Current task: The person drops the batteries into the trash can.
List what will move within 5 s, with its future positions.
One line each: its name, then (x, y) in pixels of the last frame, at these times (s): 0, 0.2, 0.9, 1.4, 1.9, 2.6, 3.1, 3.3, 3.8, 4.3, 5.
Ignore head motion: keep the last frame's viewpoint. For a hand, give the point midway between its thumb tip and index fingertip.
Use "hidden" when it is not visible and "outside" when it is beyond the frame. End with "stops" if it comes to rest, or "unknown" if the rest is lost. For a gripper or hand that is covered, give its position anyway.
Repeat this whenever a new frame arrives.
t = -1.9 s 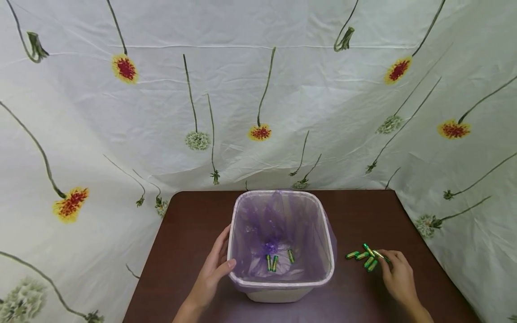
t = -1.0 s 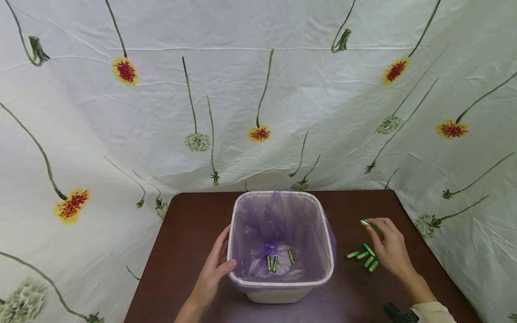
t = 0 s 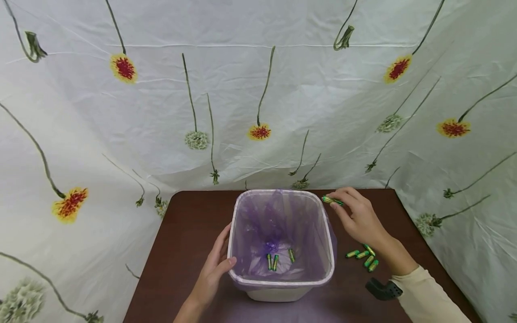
green and gold battery: (331, 200) (319, 198) (283, 222) (264, 261) stops
right hand: (318, 201) (306, 200) (282, 192) (293, 199) (313, 202) (336, 207) (348, 216) (351, 222) (355, 239) (359, 248) (363, 264)

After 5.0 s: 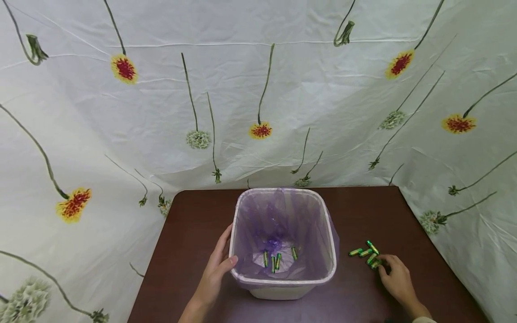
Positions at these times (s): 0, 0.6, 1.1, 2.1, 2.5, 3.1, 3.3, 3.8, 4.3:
green and gold battery: (376, 264) (376, 265) (380, 259) (367, 231) (355, 218) (334, 209) (327, 207) (306, 206) (289, 222)
right hand: (367, 262) (368, 267) (369, 260) (359, 232) (346, 221) (325, 212) (318, 211) (299, 208) (286, 204)

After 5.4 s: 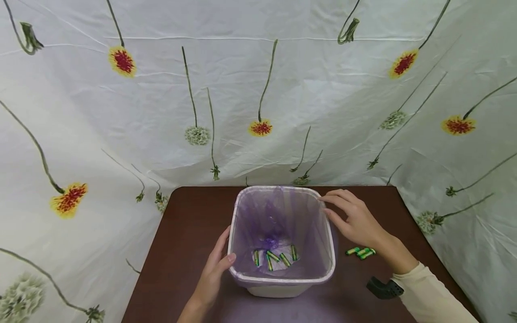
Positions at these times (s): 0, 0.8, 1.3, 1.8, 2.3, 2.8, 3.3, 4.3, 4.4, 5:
right hand: (311, 206) (337, 213) (344, 221) (349, 232) (353, 245) (354, 256) (353, 259) (354, 258) (354, 258) (351, 251)

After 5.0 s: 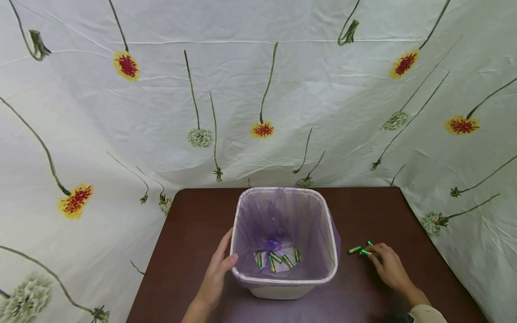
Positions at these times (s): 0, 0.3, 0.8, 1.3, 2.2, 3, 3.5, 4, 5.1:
green and gold battery: (368, 253) (367, 249) (366, 240) (367, 234) (367, 225) (365, 216) (358, 206) (347, 200) (292, 212)
right hand: (354, 252) (354, 248) (353, 240) (354, 234) (354, 225) (352, 216) (345, 207) (333, 200) (286, 197)

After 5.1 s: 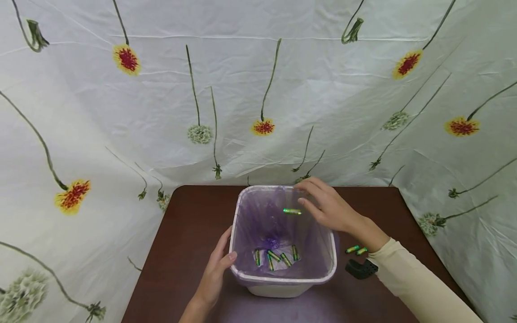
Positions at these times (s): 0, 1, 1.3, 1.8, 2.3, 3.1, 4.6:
green and gold battery: (292, 211) (280, 243) stops
right hand: (286, 196) (310, 199) (318, 199) (333, 203) (342, 208) (353, 224) (365, 249)

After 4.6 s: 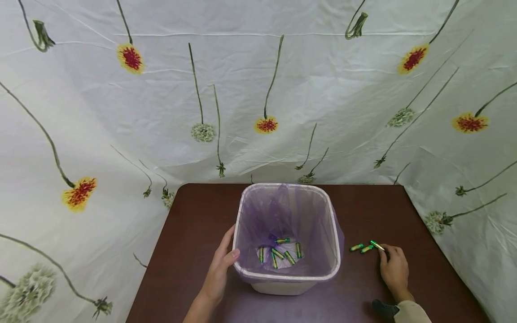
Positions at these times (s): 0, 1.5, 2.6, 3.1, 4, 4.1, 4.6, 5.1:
green and gold battery: (377, 246) (363, 214) (351, 196) (328, 190) (276, 241) stops
right hand: (370, 247) (355, 215) (343, 197) (321, 191) (297, 190) (301, 191) (313, 195) (326, 197)

